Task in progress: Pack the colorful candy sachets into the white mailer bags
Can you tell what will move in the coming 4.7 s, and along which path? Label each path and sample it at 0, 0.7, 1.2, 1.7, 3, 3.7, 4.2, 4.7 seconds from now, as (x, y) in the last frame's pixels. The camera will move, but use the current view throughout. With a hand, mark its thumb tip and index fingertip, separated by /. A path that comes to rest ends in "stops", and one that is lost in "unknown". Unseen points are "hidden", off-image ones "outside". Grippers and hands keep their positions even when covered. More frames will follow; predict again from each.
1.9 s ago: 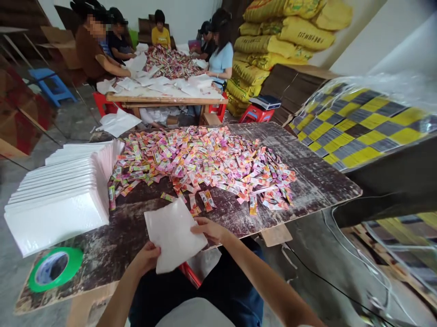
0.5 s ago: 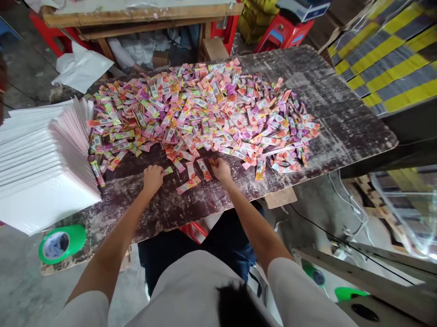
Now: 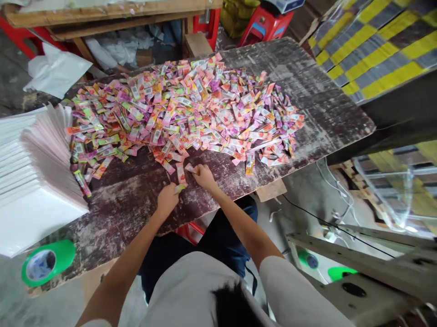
handful of green and orange candy sachets: (180, 188) (182, 141) (144, 181) (163, 173) (176, 170) (172, 174) (163, 178) (150, 184)
handful of colorful candy sachets: (190, 169) (202, 137) (207, 171) (205, 161) (207, 152) (194, 167) (192, 169) (231, 160)
left hand: (179, 191)/(178, 192) (183, 145)/(184, 141) (144, 184)/(149, 179) (165, 174)/(159, 173) (180, 174)/(176, 174) (178, 180)/(172, 176) unknown
right hand: (194, 174)/(196, 171) (197, 142)/(199, 130) (206, 177)/(201, 167) (202, 166)/(206, 159) (206, 160)/(206, 153) (190, 179)/(191, 169) (190, 177)/(187, 171) (222, 166)/(224, 160)

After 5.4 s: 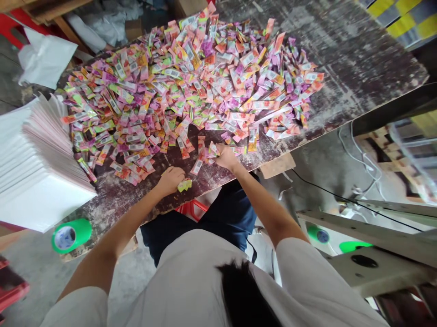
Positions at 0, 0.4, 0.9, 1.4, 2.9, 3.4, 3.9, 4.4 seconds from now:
handful of green and orange candy sachets: (184, 184) (167, 168) (164, 155) (166, 158) (159, 161) (152, 174) (178, 149) (184, 155)
handful of colorful candy sachets: (215, 151) (218, 152) (209, 153) (228, 132) (234, 131) (247, 148) (258, 144) (245, 140)
left hand: (182, 181)/(184, 182) (174, 171)/(170, 167) (163, 158)/(162, 156) (170, 162)/(165, 162) (168, 166)/(163, 164) (157, 164)/(155, 166) (190, 155)/(184, 154) (186, 162)/(183, 156)
right hand: (213, 158)/(210, 157) (212, 159)/(213, 152) (207, 159)/(208, 153) (226, 143)/(232, 135) (220, 150)/(226, 141) (246, 135)/(246, 137) (246, 151)/(252, 149) (237, 153)/(241, 145)

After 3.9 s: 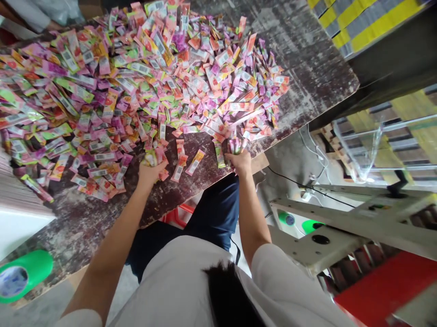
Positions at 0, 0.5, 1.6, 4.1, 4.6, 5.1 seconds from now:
white mailer bag: (17, 232) (17, 232) (17, 232) (17, 232) (17, 232) outside
handful of green and orange candy sachets: (154, 157) (163, 161) (142, 172) (119, 219) hidden hidden
handful of colorful candy sachets: (236, 146) (224, 144) (225, 145) (146, 202) (149, 220) (174, 200)
left hand: (168, 163)/(162, 161) (166, 169)/(162, 162) (157, 173)/(149, 170) (140, 215)/(133, 207) (141, 209)/(143, 192) (35, 225)/(12, 229)
right hand: (225, 154)/(231, 151) (217, 157)/(221, 148) (223, 153)/(226, 145) (137, 222)/(143, 202) (137, 255)/(134, 225) (160, 212)/(166, 202)

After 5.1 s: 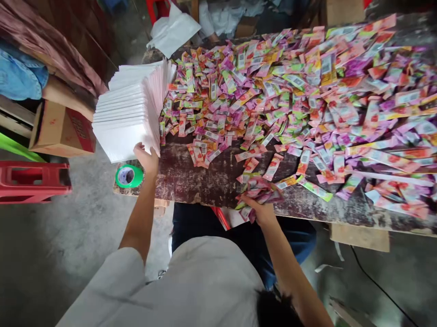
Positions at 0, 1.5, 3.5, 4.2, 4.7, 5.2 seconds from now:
white mailer bag: (126, 139) (198, 164) (223, 163) (222, 161) (221, 157) (199, 173)
handful of colorful candy sachets: (258, 196) (230, 179) hidden (232, 200) (231, 193) (232, 193)
left hand: (156, 148)/(147, 142) (219, 187)/(220, 187) (240, 200)/(236, 187) (232, 190)/(231, 186) (221, 189)/(222, 192) (226, 203)/(222, 210)
right hand: (240, 197)/(245, 193) (233, 188)/(239, 179) (225, 206)/(225, 196) (229, 197)/(231, 185) (231, 196)/(234, 180) (223, 191)/(215, 184)

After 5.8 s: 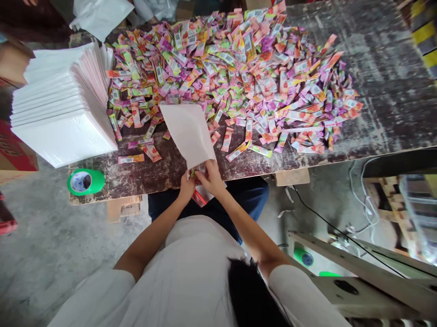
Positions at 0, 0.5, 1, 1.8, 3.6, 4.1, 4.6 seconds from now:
white mailer bag: (189, 134) (187, 150) (195, 152) (192, 159) (186, 159) (154, 32) outside
left hand: (200, 173)/(199, 169) (203, 181)/(202, 189) (196, 191)/(198, 177) (178, 165)/(175, 159) (178, 170)/(181, 170) (159, 168)/(160, 168) (153, 155)/(145, 142)

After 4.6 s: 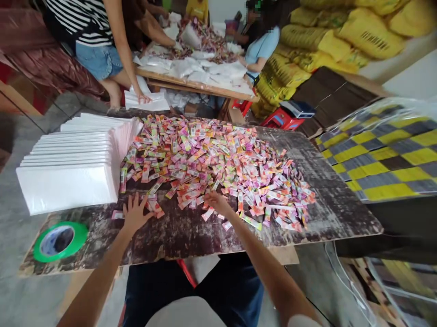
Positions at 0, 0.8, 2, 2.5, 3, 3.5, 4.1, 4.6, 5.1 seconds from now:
small bunch of orange and pink candy sachets: (120, 214) (156, 217) (163, 188) (161, 191) (163, 234) (178, 229) (180, 217) (227, 205) (220, 174)
small bunch of colorful candy sachets: hidden hidden (202, 187) (200, 198) (238, 207) (212, 226) (244, 231) (246, 199) (277, 194)
left hand: (154, 210)/(149, 194) (147, 221)/(156, 217) (170, 190)/(162, 192) (164, 200)/(161, 192) (158, 233)/(164, 229) (171, 225)/(181, 220) (184, 216)/(187, 213) (225, 209)/(222, 206) (223, 184)/(217, 179)
right hand: (207, 200)/(204, 198) (202, 209)/(199, 210) (198, 191)/(199, 185) (203, 204)/(200, 198) (225, 210)/(227, 208) (212, 231)/(211, 223) (234, 233)/(239, 230) (240, 204)/(243, 201) (267, 195)/(271, 196)

